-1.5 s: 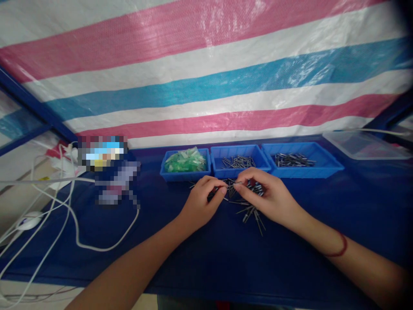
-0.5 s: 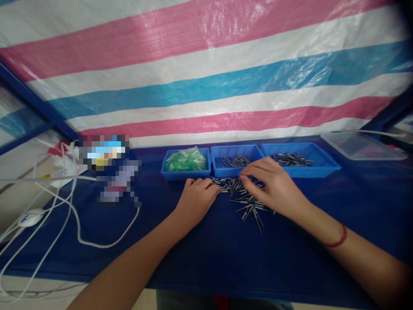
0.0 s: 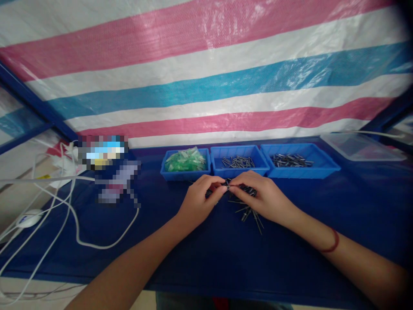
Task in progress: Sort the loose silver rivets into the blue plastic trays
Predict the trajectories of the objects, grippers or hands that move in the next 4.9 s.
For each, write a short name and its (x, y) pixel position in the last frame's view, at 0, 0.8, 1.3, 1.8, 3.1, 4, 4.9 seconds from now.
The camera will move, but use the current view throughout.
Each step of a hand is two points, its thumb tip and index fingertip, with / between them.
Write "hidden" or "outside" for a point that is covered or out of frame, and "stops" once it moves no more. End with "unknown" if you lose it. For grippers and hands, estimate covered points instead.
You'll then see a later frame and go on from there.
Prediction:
silver rivet: (228, 186) (229, 184) (299, 139) hidden hidden hidden hidden
left hand: (224, 188)/(225, 184) (223, 187)/(224, 185) (226, 199)/(226, 190) (221, 194)/(223, 192) (227, 191)/(225, 185) (224, 188)/(225, 186) (219, 194)/(220, 192)
right hand: (232, 189)/(229, 190) (234, 188)/(233, 188) (308, 138)/(302, 142) (279, 152)/(277, 152) (231, 195)/(225, 196) (236, 187)/(232, 186) (289, 146)/(286, 141)

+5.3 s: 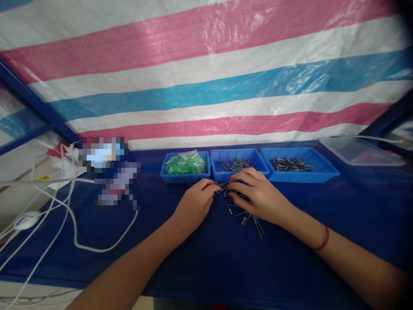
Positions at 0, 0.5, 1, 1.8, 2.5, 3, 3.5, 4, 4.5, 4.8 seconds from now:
left hand: (211, 193)/(223, 190) (224, 194)/(230, 194) (224, 192)/(223, 190) (223, 191)/(226, 189) (228, 207)/(228, 193) (219, 197)/(223, 193) (221, 199)/(222, 195) (221, 200)/(219, 199) (224, 200)/(221, 200) (226, 196)/(228, 197)
right hand: (233, 194)/(227, 191) (227, 200)/(223, 202) (229, 195)/(224, 195) (231, 194)/(230, 193) (297, 147)/(294, 150) (281, 154)/(278, 155) (236, 193)/(234, 196) (232, 197)/(230, 200) (231, 199)/(228, 201) (228, 203)/(224, 201)

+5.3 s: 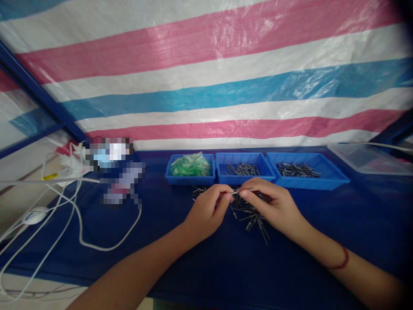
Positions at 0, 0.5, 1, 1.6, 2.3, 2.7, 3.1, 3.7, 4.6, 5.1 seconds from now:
silver rivet: hidden hidden hidden hidden hidden (235, 201) (235, 191) (234, 198) (308, 158) hidden
left hand: (230, 197)/(233, 196) (235, 200)/(237, 202) (232, 196)/(231, 198) (234, 210)/(236, 199) (233, 205)/(232, 205) (235, 199)/(237, 198) (231, 196)/(231, 196) (238, 202)/(235, 201) (234, 205)/(238, 204) (241, 220)/(243, 218)
right hand: (242, 195)/(240, 198) (239, 197)/(241, 199) (240, 198)/(238, 201) (301, 159)/(306, 162) (238, 211)/(237, 210) (235, 207)/(232, 207) (241, 191)/(236, 192) (239, 199)/(236, 200) (313, 159)/(323, 161) (252, 185)/(254, 188)

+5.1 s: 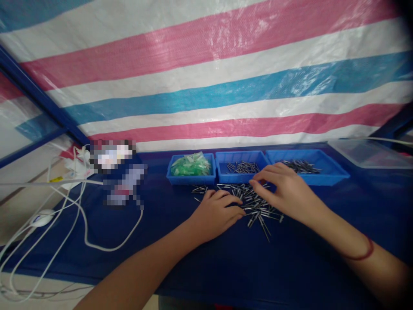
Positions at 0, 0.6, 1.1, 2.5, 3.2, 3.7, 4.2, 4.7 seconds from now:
silver rivet: hidden hidden hidden (238, 198) (312, 155) hidden hidden hidden
left hand: (243, 218)/(245, 216) (252, 226)/(248, 217) (241, 211)/(238, 211) (240, 203)/(241, 200) (237, 210)/(237, 206) (240, 214)/(240, 211) (234, 199)/(236, 200) (231, 193)/(232, 191)
right hand: (252, 182)/(254, 186) (243, 193)/(245, 198) (245, 194)/(246, 201) (243, 199)/(241, 201) (312, 156)/(322, 167) (276, 165)/(283, 173) (239, 203)/(236, 203) (235, 200)/(234, 207)

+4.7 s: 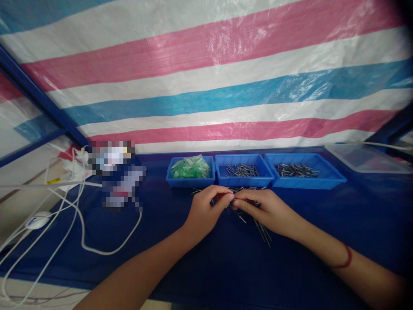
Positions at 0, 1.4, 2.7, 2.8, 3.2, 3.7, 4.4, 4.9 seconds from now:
left hand: (231, 196)/(232, 194) (236, 214)/(239, 214) (227, 195)/(227, 188) (228, 195)/(227, 189) (229, 196)/(227, 196) (228, 194)/(227, 194) (229, 208)/(230, 203) (228, 203)/(229, 204)
right hand: (235, 203)/(234, 211) (298, 157)/(301, 162) (235, 200)/(232, 204) (235, 201)/(232, 207) (231, 207)/(232, 217) (239, 196)/(237, 199) (290, 164)/(294, 164) (242, 194)/(237, 188)

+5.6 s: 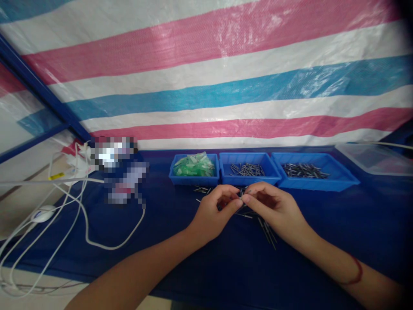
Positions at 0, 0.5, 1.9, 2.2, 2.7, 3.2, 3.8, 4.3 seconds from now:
silver rivet: hidden hidden (241, 203) (237, 199) (238, 196) (238, 192) hidden hidden
left hand: (242, 203)/(240, 195) (244, 203)/(241, 204) (235, 203)/(233, 204) (233, 194)/(234, 195) (235, 196)/(235, 195) (234, 196)/(234, 194) (231, 203)/(233, 198) (231, 198)/(236, 194)
right hand: (245, 199)/(247, 200) (247, 198)/(246, 200) (252, 199)/(251, 200) (242, 204)/(238, 207) (241, 201)/(236, 205) (250, 192)/(245, 193) (299, 154)/(300, 151) (240, 200)/(237, 197)

